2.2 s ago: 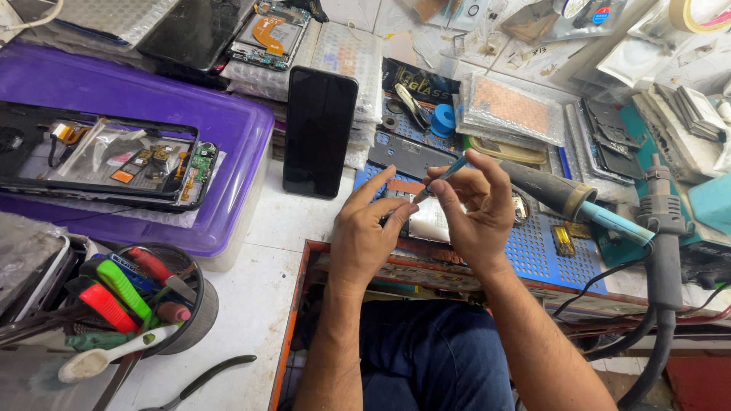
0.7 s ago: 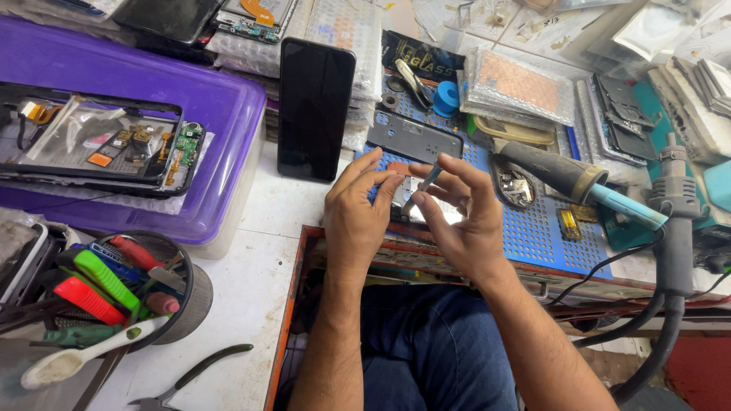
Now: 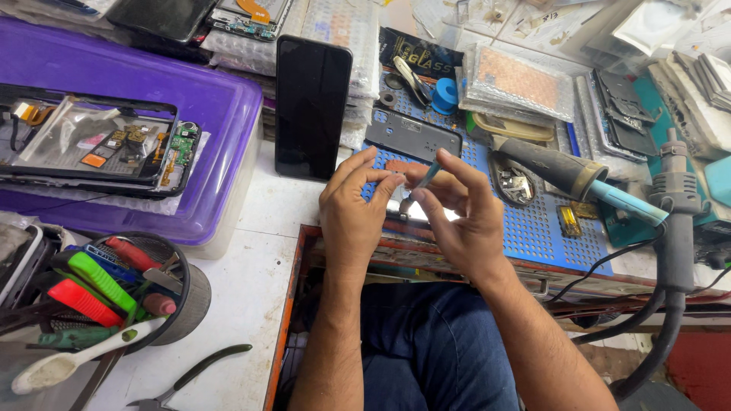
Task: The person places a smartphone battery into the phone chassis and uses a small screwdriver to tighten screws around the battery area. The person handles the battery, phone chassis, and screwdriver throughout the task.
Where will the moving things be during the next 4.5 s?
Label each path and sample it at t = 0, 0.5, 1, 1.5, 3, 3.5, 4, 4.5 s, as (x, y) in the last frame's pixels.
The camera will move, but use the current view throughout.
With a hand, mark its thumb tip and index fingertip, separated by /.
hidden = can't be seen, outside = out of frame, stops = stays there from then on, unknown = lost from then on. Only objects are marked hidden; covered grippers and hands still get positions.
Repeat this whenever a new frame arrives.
small blue precision screwdriver: (423, 184) (427, 186) (462, 176) (458, 185) (458, 195) (457, 195) (459, 197) (468, 203)
left hand: (400, 176)/(390, 175) (400, 177)/(388, 176) (424, 205)/(404, 200) (426, 209)/(405, 204) (418, 219)/(422, 212) stops
right hand: (416, 199)/(445, 158) (415, 199)/(447, 154) (461, 183)/(515, 153) (451, 195)/(503, 164) (450, 204)/(484, 167) (453, 204)/(489, 169) (453, 209)/(485, 170) (454, 209)/(491, 174)

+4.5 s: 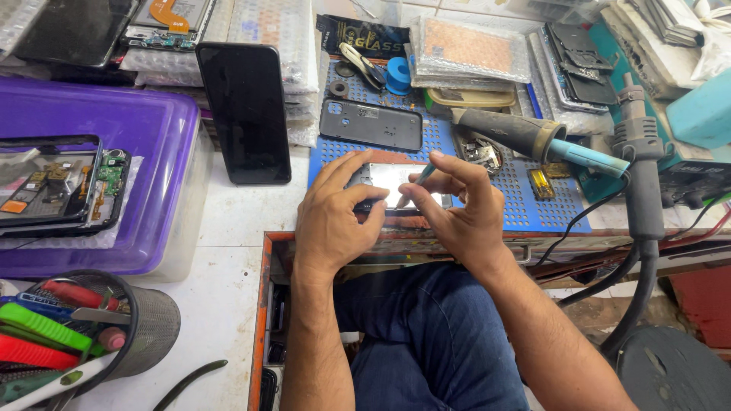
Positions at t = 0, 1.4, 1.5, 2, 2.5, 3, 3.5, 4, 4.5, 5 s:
small blue precision screwdriver: (417, 184) (424, 106) (421, 107) (437, 146) (433, 167) (429, 174) (417, 172) (421, 171) (420, 172) (410, 169)
left hand: (380, 203)/(383, 195) (380, 198)/(377, 180) (380, 197)/(375, 180) (384, 189)/(368, 166) (384, 190)/(373, 184) stops
right hand: (406, 191)/(433, 151) (423, 108)/(451, 86) (421, 108)/(447, 85) (440, 151)/(481, 127) (440, 172)/(482, 150) (433, 182)/(474, 159) (417, 181)/(455, 153) (425, 178)/(466, 147) (423, 179)/(463, 148) (409, 180)/(441, 146)

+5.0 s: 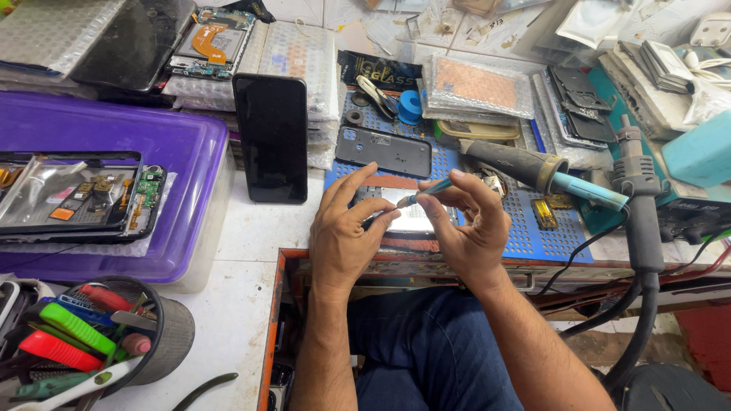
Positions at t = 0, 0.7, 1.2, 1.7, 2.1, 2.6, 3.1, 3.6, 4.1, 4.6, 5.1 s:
small blue precision screwdriver: (425, 193) (420, 161) (419, 161) (420, 160) (421, 162) (429, 175) (423, 189) (446, 163) stops
left hand: (399, 216)/(392, 210) (390, 207)/(387, 203) (389, 207)/(385, 204) (390, 207)/(386, 205) (390, 208)/(386, 205) (397, 212)/(386, 206) (401, 216)/(388, 211) (416, 234)/(392, 195) (414, 227)/(396, 205) stops
right hand: (423, 203)/(455, 173) (420, 163)/(438, 127) (411, 160)/(435, 122) (411, 164)/(438, 125) (410, 163)/(432, 126) (427, 184)/(461, 146) (420, 199)/(453, 163) (441, 174)/(468, 135) (443, 165)/(464, 125) (435, 167)/(459, 127) (437, 163)/(464, 127)

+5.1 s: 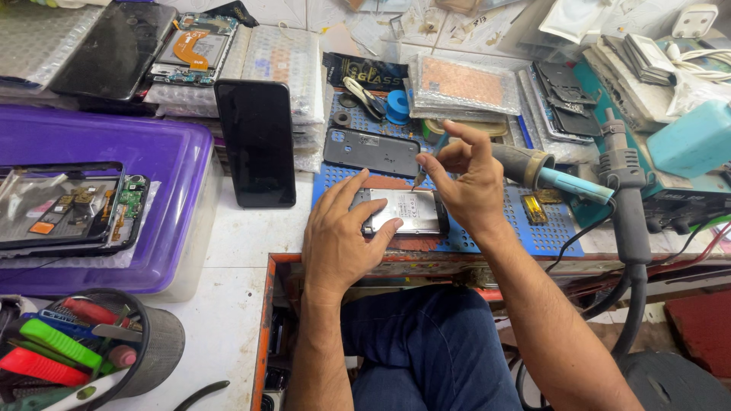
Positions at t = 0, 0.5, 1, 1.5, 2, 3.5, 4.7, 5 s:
small blue precision screwdriver: (431, 161) (424, 157) (421, 155) (417, 136) (421, 171) (420, 190) stops
left hand: (400, 226)/(383, 207) (401, 226)/(383, 207) (400, 224)/(382, 205) (397, 221)/(378, 203) (384, 211)/(373, 192) (388, 216)/(377, 211) stops
right hand: (422, 162)/(447, 125) (421, 163)/(444, 122) (419, 165)/(438, 121) (419, 138)/(443, 109) (422, 175)/(455, 141) (417, 199)/(454, 167) (421, 201)/(462, 171) (414, 204)/(452, 175)

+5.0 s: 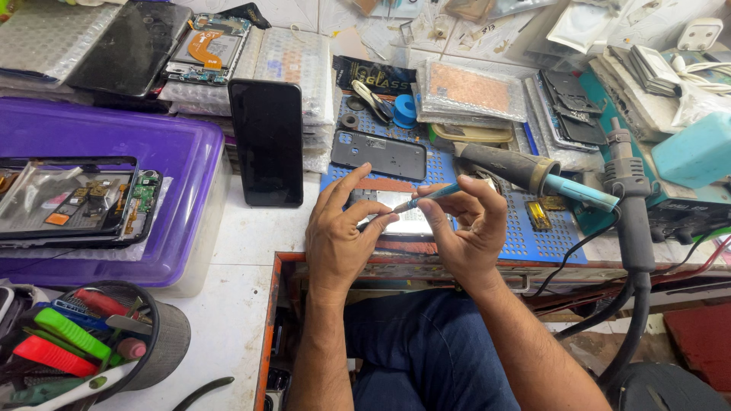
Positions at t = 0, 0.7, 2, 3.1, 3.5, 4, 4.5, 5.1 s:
small blue precision screwdriver: (428, 198) (457, 165) (457, 166) (461, 170) (452, 164) (438, 199) stops
left hand: (398, 219)/(388, 214) (393, 212)/(390, 201) (393, 215)/(391, 210) (394, 216)/(391, 210) (393, 212)/(390, 207) (407, 225)/(392, 219) (406, 229)/(395, 223) (416, 243)/(401, 214)
right hand: (424, 206)/(462, 178) (452, 172)/(478, 138) (450, 169)/(478, 135) (449, 171)/(480, 135) (448, 171)/(471, 127) (432, 212)/(475, 178) (427, 217)/(465, 183) (434, 213)/(464, 177)

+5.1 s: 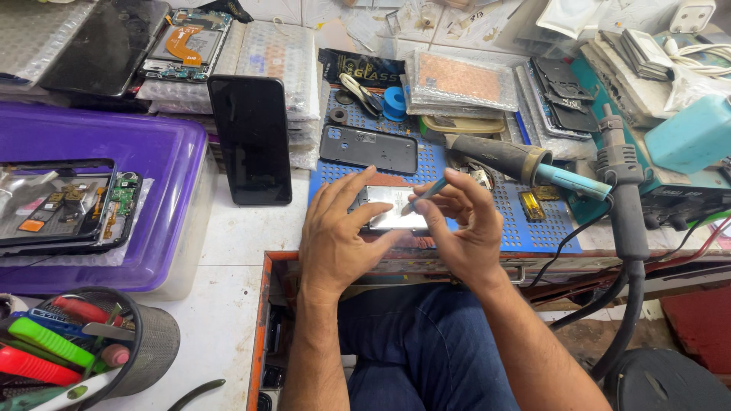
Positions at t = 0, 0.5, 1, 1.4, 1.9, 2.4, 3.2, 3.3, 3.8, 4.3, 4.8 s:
small blue precision screwdriver: (425, 195) (468, 200) (460, 200) (463, 203) (459, 200) (458, 201) (458, 199) (458, 198) (415, 141) (426, 162) (425, 182)
left hand: (405, 238)/(389, 209) (390, 228)/(393, 213) (391, 227)/(394, 213) (392, 226)/(395, 214) (392, 226)/(395, 214) (392, 225)/(395, 212) (375, 225)/(390, 212) (377, 225)/(390, 212) (376, 216)/(380, 202) (385, 211)/(374, 189) (388, 213)/(375, 210)
right hand: (422, 207)/(451, 170) (468, 207)/(497, 171) (456, 213)/(482, 176) (459, 209)/(487, 176) (453, 211)/(483, 171) (452, 213)/(478, 175) (449, 212)/(472, 169) (449, 212)/(475, 170) (414, 141)/(442, 111) (426, 165)/(461, 135) (425, 188)/(465, 158)

